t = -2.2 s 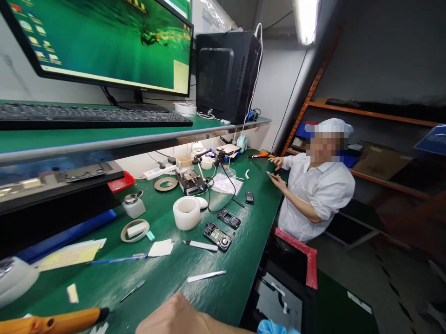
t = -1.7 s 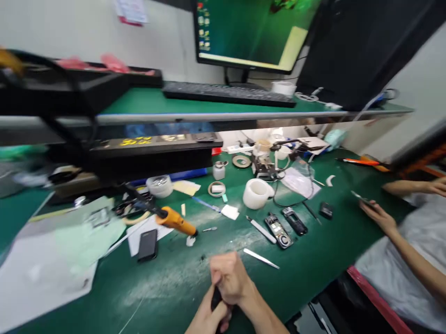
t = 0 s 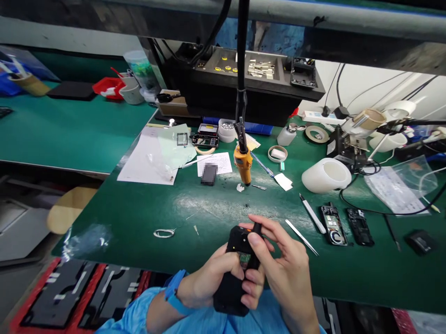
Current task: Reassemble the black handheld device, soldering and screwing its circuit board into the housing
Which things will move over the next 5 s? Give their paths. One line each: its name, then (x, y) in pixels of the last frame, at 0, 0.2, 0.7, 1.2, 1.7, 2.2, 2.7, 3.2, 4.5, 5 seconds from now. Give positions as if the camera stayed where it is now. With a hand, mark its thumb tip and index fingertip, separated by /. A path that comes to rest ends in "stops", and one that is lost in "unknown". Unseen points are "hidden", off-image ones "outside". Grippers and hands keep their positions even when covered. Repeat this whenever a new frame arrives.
black handheld radio device: (236, 269) (236, 271) (222, 259) (216, 246) (214, 244) (239, 220) stops
orange corded electric screwdriver: (243, 165) (243, 165) (243, 165) (243, 165) (243, 165) (243, 165) (243, 165) (245, 162) (239, 149) (236, 151)
left hand: (247, 282)/(260, 260) (244, 281)/(246, 274) (232, 262)/(241, 241) (224, 245)/(229, 226) (217, 237)/(218, 223) (198, 221)/(206, 216) (214, 190)/(224, 182) (207, 180)/(218, 171) (220, 179)/(220, 182) (218, 178)/(220, 180)
right hand: (250, 230)/(245, 217) (261, 225)/(247, 218) (261, 225)/(255, 224) (273, 216)/(269, 214) (225, 251)/(222, 241) (249, 222)/(247, 221) (248, 217)/(243, 215) (229, 168)/(236, 163) (221, 140)/(228, 154) (216, 142)/(226, 156)

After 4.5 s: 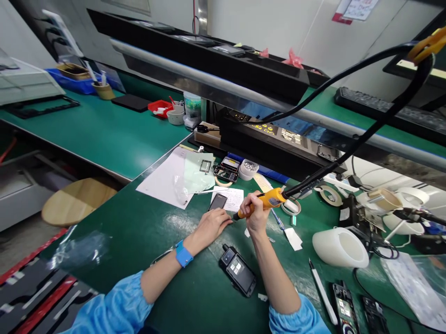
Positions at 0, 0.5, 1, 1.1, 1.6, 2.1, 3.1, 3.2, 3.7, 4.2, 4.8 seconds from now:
orange corded electric screwdriver: (262, 202) (259, 202) (263, 203) (264, 202) (260, 203) (262, 202) (264, 203) (264, 203) (260, 207) (277, 246) (278, 273)
left hand: (230, 219)/(229, 222) (229, 218)/(230, 220) (230, 218)/(230, 222) (229, 217)/(229, 221) (228, 218)/(230, 221) (231, 221)/(230, 223) (232, 224)/(231, 227) (232, 224)/(231, 227) (233, 228)/(235, 229) (240, 254)/(246, 254) (243, 251)/(243, 255)
right hand: (249, 192)/(251, 204) (244, 192)/(248, 204) (249, 191)/(251, 204) (249, 190)/(252, 203) (245, 191)/(249, 205) (246, 191)/(248, 206) (245, 192)/(248, 206) (245, 193)/(248, 207) (240, 196)/(244, 207) (312, 250)/(262, 237) (301, 274)/(258, 265)

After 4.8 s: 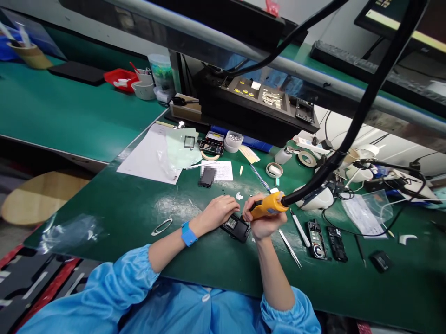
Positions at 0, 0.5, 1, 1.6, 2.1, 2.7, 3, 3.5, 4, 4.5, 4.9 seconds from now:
orange corded electric screwdriver: (266, 207) (264, 206) (265, 209) (277, 202) (280, 203) (278, 216) (269, 220) (264, 219) (263, 220) (260, 225) (264, 219)
left hand: (236, 208)/(237, 211) (236, 208)/(236, 212) (236, 208)/(234, 214) (238, 210)/(238, 213) (240, 215)/(239, 217) (239, 219)/(239, 222) (238, 211)/(237, 216) stops
right hand: (283, 203)/(250, 208) (281, 201)/(248, 208) (279, 205)/(248, 214) (297, 201)/(256, 204) (305, 204)/(260, 204) (301, 218)/(256, 218) (287, 220)/(247, 225) (276, 216)/(244, 225) (277, 219)/(242, 226) (268, 224)/(240, 233) (281, 217)/(243, 226)

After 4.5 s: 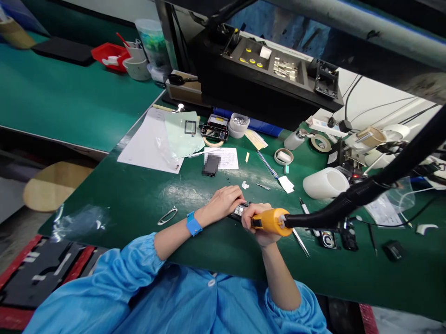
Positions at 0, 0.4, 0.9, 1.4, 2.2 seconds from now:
black handheld radio device: (238, 211) (240, 217) stops
orange corded electric screwdriver: (270, 221) (276, 215) (297, 200) (295, 197) (299, 200)
left hand: (242, 198)/(239, 202) (243, 201)/(241, 205) (244, 207)/(239, 207) (247, 210)/(236, 207) (249, 210)/(242, 211)
right hand: (281, 222)/(248, 227) (299, 216)/(251, 221) (328, 205)/(266, 200) (326, 203)/(266, 198) (332, 208)/(269, 201)

